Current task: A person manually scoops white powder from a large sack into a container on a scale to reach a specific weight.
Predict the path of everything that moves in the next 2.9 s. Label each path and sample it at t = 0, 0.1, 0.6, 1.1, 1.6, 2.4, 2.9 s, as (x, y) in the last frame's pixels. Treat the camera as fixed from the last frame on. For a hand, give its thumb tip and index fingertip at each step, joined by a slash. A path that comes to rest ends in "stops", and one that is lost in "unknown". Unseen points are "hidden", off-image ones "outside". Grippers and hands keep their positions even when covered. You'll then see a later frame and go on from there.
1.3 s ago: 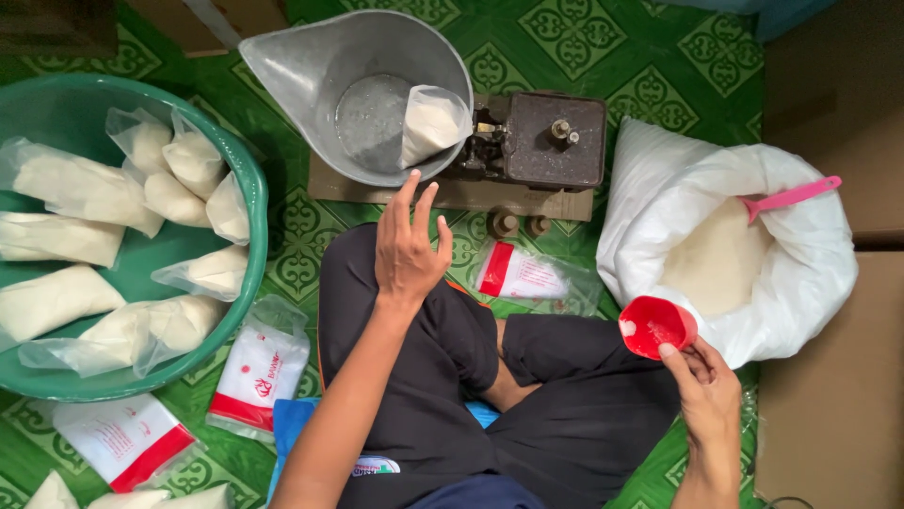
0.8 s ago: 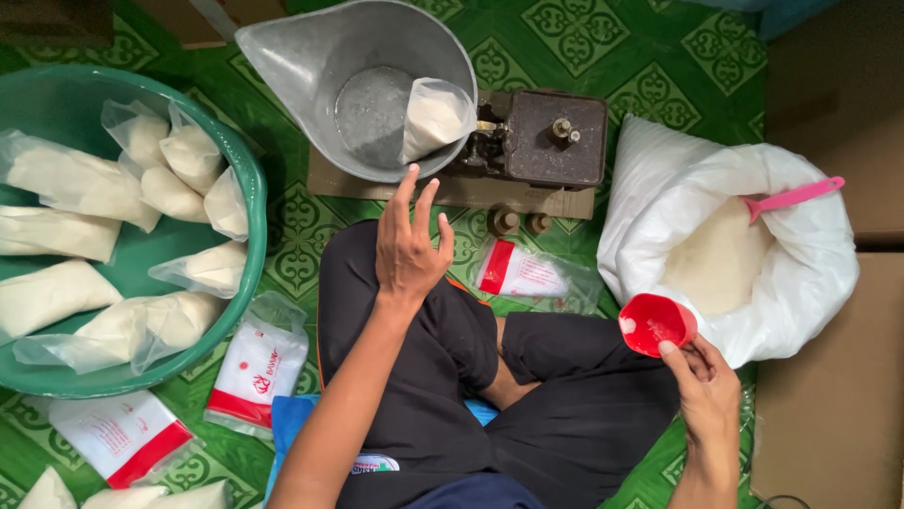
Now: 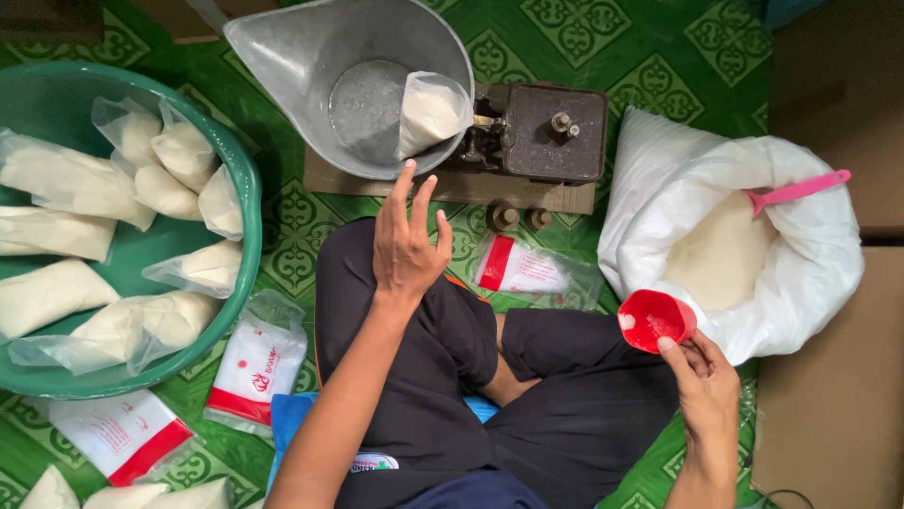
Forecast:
red plastic scoop cup: (655, 321) (655, 320) (653, 317) (689, 297) (788, 252) (748, 257) (748, 257)
left hand: (434, 209)/(432, 178) (434, 209)/(432, 178) (434, 209)/(432, 178) (440, 212)/(446, 188) (461, 212)/(469, 194) (715, 327)/(741, 296) (842, 277)/(839, 245)
right hand: (663, 341)/(684, 323) (661, 341)/(683, 322) (660, 338)/(683, 320) (692, 318)/(706, 304) (722, 278)/(786, 254) (732, 275)/(776, 271) (801, 258)/(808, 230)

